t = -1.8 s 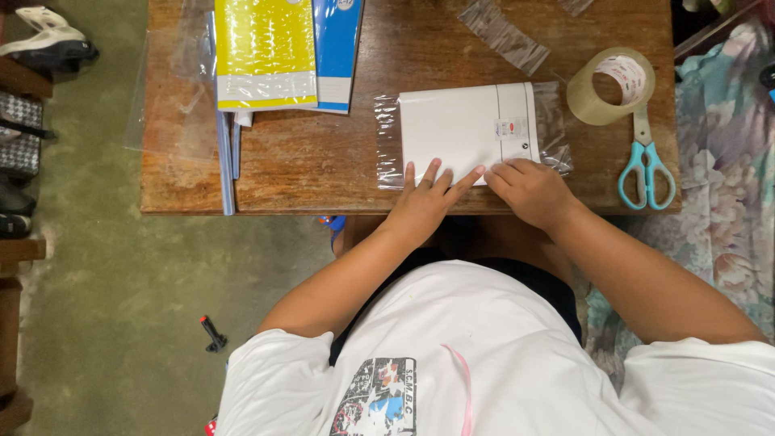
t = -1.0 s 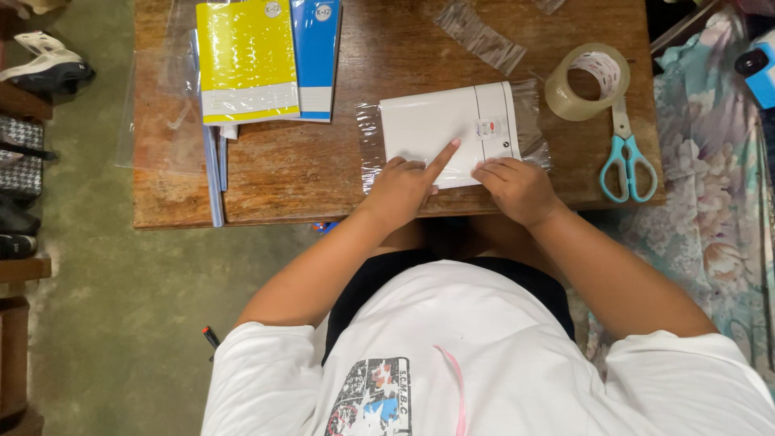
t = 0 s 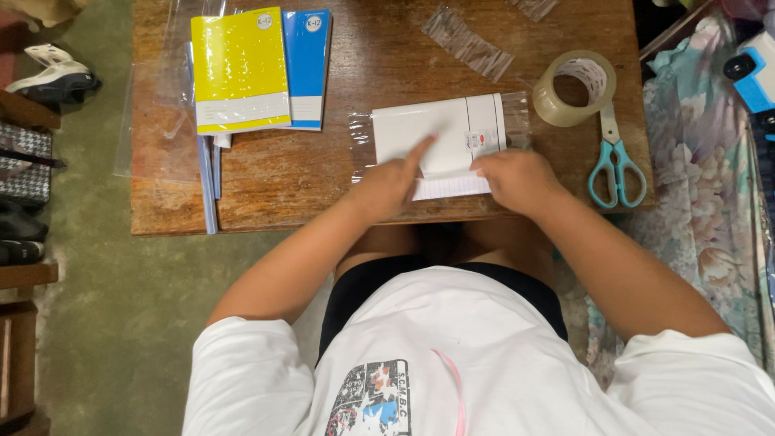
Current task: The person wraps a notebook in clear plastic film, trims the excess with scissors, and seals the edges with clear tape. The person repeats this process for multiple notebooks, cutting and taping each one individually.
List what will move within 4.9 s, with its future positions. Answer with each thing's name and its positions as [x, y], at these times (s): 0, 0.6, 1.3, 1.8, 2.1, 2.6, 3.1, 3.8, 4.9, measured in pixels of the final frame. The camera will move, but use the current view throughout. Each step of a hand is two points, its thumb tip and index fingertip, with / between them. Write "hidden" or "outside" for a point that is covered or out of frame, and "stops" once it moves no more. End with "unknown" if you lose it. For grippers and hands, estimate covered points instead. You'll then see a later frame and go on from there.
white notebook in clear plastic film: [438, 145] [443, 152] [446, 148] [445, 157] [446, 161] [444, 162] [441, 156] [441, 154] [454, 144]
left hand: [411, 185]/[432, 131] [411, 142]/[436, 75] [409, 138]/[421, 62] [409, 131]/[440, 114] [409, 133]/[441, 115] [412, 134]/[443, 116] [410, 134]/[442, 116] [414, 148]/[454, 138] [389, 140]/[279, 47]
right hand: [487, 172]/[474, 168] [475, 122]/[468, 107] [479, 68]/[479, 70] [463, 137]/[460, 138] [459, 139]/[459, 138] [459, 139]/[471, 138] [446, 150]/[480, 132] [457, 169]/[469, 140] [515, 167]/[500, 146]

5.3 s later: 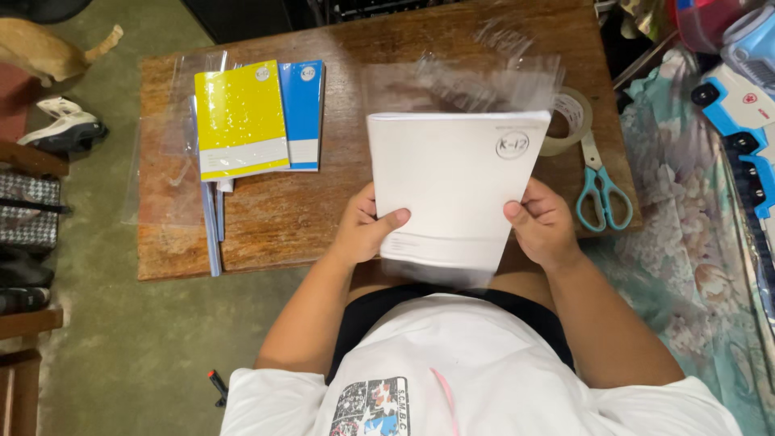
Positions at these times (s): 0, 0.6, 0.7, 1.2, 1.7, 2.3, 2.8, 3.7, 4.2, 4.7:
white notebook in clear plastic film: [453, 191] [438, 107] [433, 95] [434, 95] [447, 160] [441, 178] [405, 121] [384, 180] [407, 204] [405, 206]
scissors with turquoise handles: [595, 171] [595, 171] [595, 171] [595, 171] [595, 171] [595, 171] [595, 171] [585, 166] [597, 204] [641, 226]
left hand: [405, 213]/[408, 187] [396, 136]/[391, 112] [386, 109]/[382, 82] [397, 112]/[388, 74] [385, 166]/[404, 162] [362, 171]/[393, 169] [413, 182]/[406, 165] [388, 218]/[327, 194] [406, 264]/[409, 220] [387, 214]/[405, 197]
right hand: [510, 203]/[497, 180] [491, 147]/[488, 107] [492, 126]/[487, 86] [498, 117]/[494, 77] [537, 124]/[528, 101] [513, 166]/[505, 136] [482, 161]/[472, 130] [575, 204]/[601, 185] [598, 240]/[627, 211] [623, 266]/[635, 220]

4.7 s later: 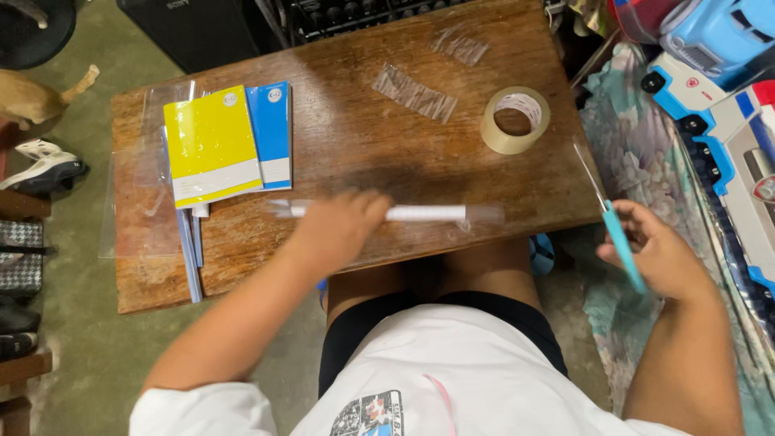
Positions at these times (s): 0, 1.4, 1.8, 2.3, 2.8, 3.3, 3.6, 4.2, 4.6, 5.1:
white notebook in clear plastic film: [381, 213] [413, 195] [413, 195] [403, 189] [404, 192] [393, 183] [401, 189] [406, 196] [405, 197] [403, 203]
scissors with turquoise handles: [610, 216] [611, 284] [605, 286] [591, 279] [591, 278] [620, 283] [613, 280] [603, 281] [599, 280] [595, 277]
left hand: [365, 222]/[381, 205] [384, 192]/[416, 182] [384, 189]/[412, 181] [381, 186]/[404, 177] [377, 187]/[402, 180] [367, 181]/[394, 167] [374, 189]/[404, 179] [383, 195]/[409, 187] [382, 197]/[404, 187] [382, 201]/[406, 192]
right hand: [596, 256]/[604, 210] [663, 312]/[589, 274] [628, 339]/[589, 295] [606, 331]/[574, 289] [613, 327]/[580, 289] [640, 332]/[602, 286] [640, 337]/[592, 275] [626, 333]/[591, 288] [623, 345]/[586, 292] [620, 325]/[590, 287]

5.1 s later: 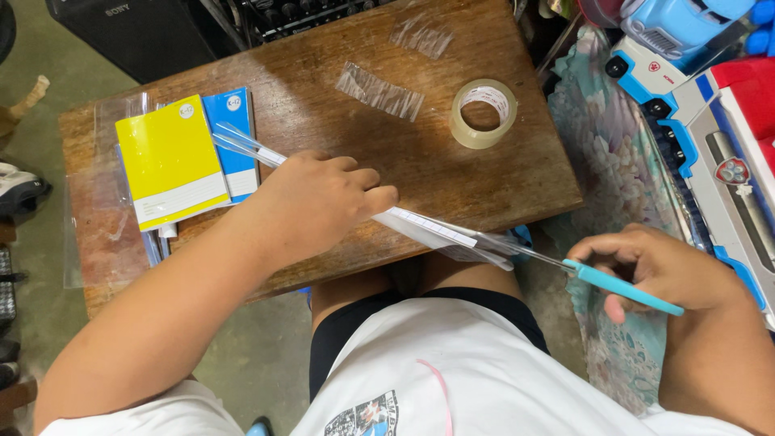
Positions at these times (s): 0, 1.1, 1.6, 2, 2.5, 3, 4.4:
white notebook in clear plastic film: [375, 210] [342, 85] [354, 85] [366, 92] [371, 92] [371, 88] [373, 81]
scissors with turquoise handles: [574, 268] [518, 243] [509, 228] [508, 229] [512, 234] [514, 232] [503, 225]
left hand: [353, 210]/[377, 197] [382, 117]/[343, 66] [401, 127]/[360, 66] [414, 130]/[372, 70] [415, 137]/[375, 75] [415, 134]/[373, 73] [419, 120]/[379, 62]
right hand: [602, 308]/[572, 272] [525, 303]/[511, 252] [510, 287]/[503, 237] [508, 287]/[502, 236] [514, 274]/[508, 241] [512, 273]/[512, 244] [505, 275]/[506, 228]

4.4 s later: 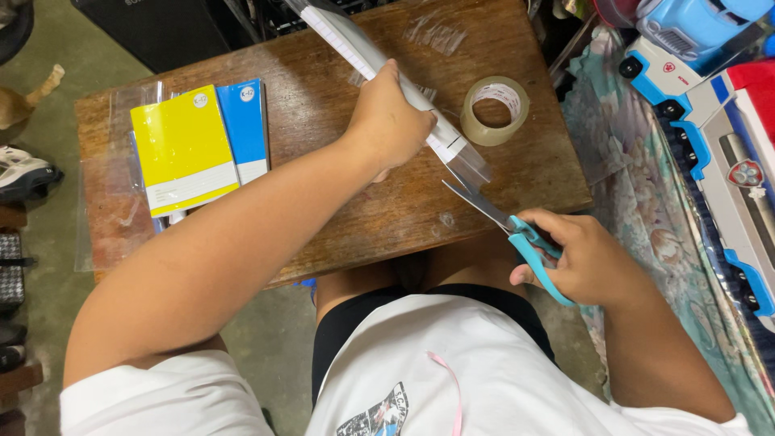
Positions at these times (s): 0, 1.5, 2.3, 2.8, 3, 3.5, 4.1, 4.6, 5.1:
white notebook in clear plastic film: [383, 80] [380, 187] [406, 205] [406, 215] [405, 215] [398, 212] stops
scissors with turquoise handles: [511, 226] [531, 251] [533, 241] [525, 237] [509, 244] [481, 215] [474, 205] [473, 198] [479, 202]
left hand: [428, 120]/[390, 61] [422, 248]/[377, 203] [425, 257]/[431, 228] [405, 198]/[424, 192] [417, 191]/[423, 183] [407, 180]/[430, 176] stops
right hand: [511, 277]/[514, 230] [526, 298]/[537, 258] [527, 288]/[528, 247] [518, 281]/[515, 249] [505, 282]/[505, 253] [465, 252]/[495, 211] [455, 237]/[486, 199] [453, 229]/[482, 194] [472, 218]/[486, 198]

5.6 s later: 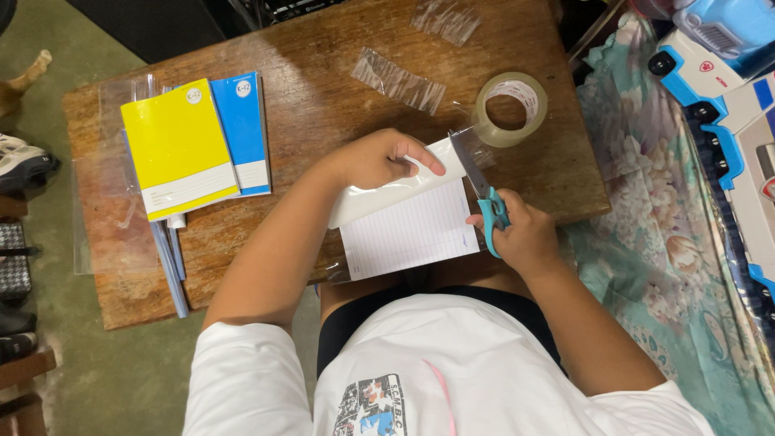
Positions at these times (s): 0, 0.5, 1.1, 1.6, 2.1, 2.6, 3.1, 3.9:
white notebook in clear plastic film: [402, 210] [402, 202] [403, 178] [399, 165] [403, 163] [402, 162] [409, 163] [416, 167]
scissors with turquoise handles: [488, 199] [506, 189] [456, 240] [386, 252] [379, 244] [378, 241] [375, 236] [375, 234]
left hand: [415, 176]/[442, 174] [405, 162]/[438, 154] [362, 162]/[392, 148] [340, 186]/[384, 159] [349, 181]/[395, 156] [348, 179]/[394, 154] [353, 176]/[401, 153] [355, 181]/[408, 160]
right hand: [484, 214]/[494, 195] [485, 212]/[509, 195] [475, 277]/[450, 254] [405, 273]/[384, 271] [394, 261]/[375, 264] [388, 263]/[375, 262] [385, 257]/[371, 258] [383, 255]/[374, 258]

